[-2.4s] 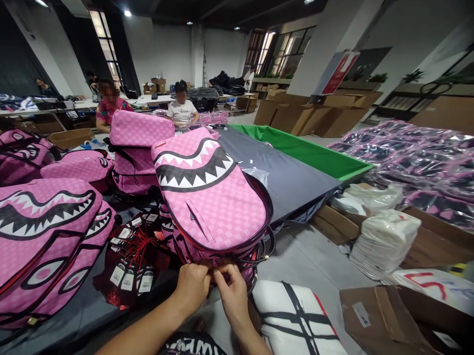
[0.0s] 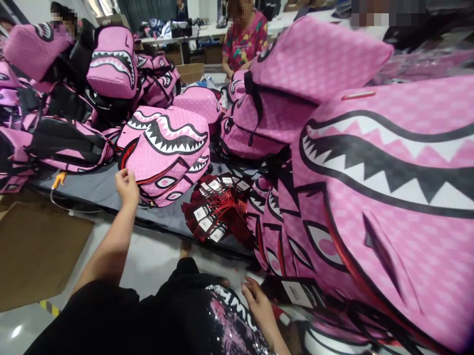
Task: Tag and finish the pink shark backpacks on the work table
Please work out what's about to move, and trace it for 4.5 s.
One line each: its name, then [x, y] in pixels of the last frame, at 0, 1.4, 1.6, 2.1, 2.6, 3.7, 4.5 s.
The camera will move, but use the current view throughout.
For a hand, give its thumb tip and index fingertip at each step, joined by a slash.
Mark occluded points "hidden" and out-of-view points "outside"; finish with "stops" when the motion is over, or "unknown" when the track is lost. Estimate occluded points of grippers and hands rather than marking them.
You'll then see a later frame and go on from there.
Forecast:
bundle of dark red hang tags with red strings: [220, 207] [233, 212] [232, 208] [237, 217] [181, 239] [162, 187] [152, 179]
right hand: [243, 286]/[242, 279] [248, 214]/[250, 217] [246, 214]/[248, 217] [244, 231]/[245, 234] [187, 251]/[190, 254] [171, 185]/[175, 187] [162, 178]/[165, 180]

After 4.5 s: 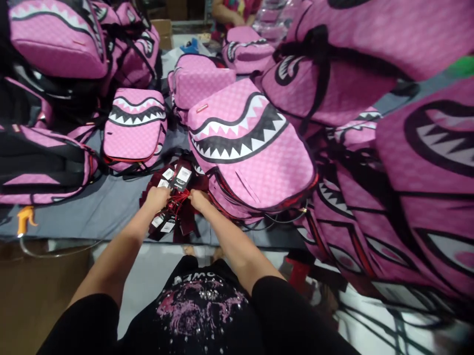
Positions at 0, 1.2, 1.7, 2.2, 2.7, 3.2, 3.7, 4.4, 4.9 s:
dark hang tag with white label: hidden [208, 242] [226, 238] [221, 248] [238, 242] [233, 247] [233, 246] [231, 247] [234, 243]
left hand: [166, 194]/[164, 196] [214, 226]/[216, 228] [229, 237]/[229, 230] [226, 233]/[231, 232] [236, 238]/[241, 237] [234, 234]/[236, 236] stops
right hand: [186, 195]/[190, 195] [240, 231]/[236, 222] [244, 233]/[240, 234] [240, 235]/[241, 234] [238, 230]/[240, 230] [236, 229]/[237, 230] stops

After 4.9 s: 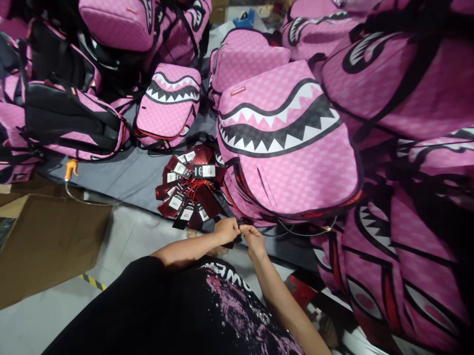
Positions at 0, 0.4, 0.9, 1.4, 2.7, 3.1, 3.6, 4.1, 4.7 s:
dark hang tag with white label: [236, 238] [234, 239] hidden hidden [226, 244] [230, 240] [218, 239] stops
left hand: [239, 231]/[238, 231] [238, 231]/[238, 233] [238, 229]/[238, 230] [237, 227]/[237, 231] [243, 228]/[241, 234] [242, 228]/[242, 232] [217, 208]/[219, 204] [190, 186]/[192, 187] [198, 197]/[197, 200]
right hand: [241, 226]/[241, 228] [238, 225]/[240, 228] [239, 224]/[241, 227] [238, 223]/[241, 224] [242, 221]/[243, 223] [242, 221]/[244, 223] [238, 220]/[240, 223] [196, 190]/[197, 183] [226, 203]/[231, 196]

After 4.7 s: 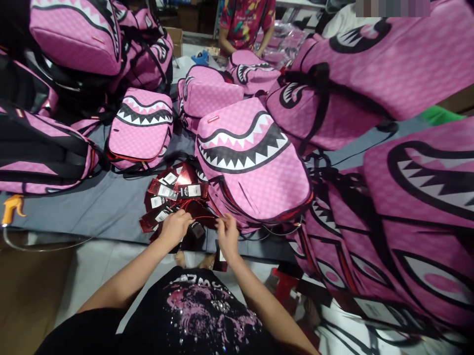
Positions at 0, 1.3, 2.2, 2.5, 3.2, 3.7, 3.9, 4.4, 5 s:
dark hang tag with white label: [194, 232] [234, 263] [233, 265] [236, 263] [235, 261] [235, 261] [234, 261] [241, 260] [244, 262]
left hand: [190, 219]/[189, 222] [237, 246]/[239, 230] [244, 239]/[250, 240] [252, 242]/[254, 242] [249, 238]/[251, 240] [247, 240]/[246, 240] [247, 240]/[246, 240] [244, 238]/[246, 242] [244, 236]/[245, 240]
right hand: [218, 220]/[220, 211] [267, 242]/[263, 244] [264, 248]/[261, 246] [260, 240]/[259, 240] [255, 236]/[253, 236] [252, 237]/[252, 239] [251, 238]/[251, 239] [253, 234]/[250, 238] [249, 236]/[249, 236]

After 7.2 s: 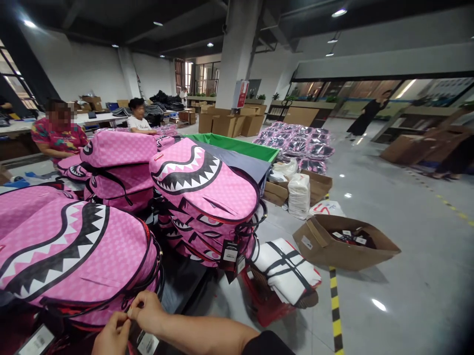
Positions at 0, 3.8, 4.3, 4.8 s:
pink shark backpack: [201, 182] [201, 182] [233, 174] [254, 169]
clear plastic bag of small accessories: hidden [239, 181] [247, 183] [251, 176]
right hand: [131, 315]/[130, 312] [248, 185]/[245, 186] [245, 187]/[239, 184] [251, 170]/[247, 171]

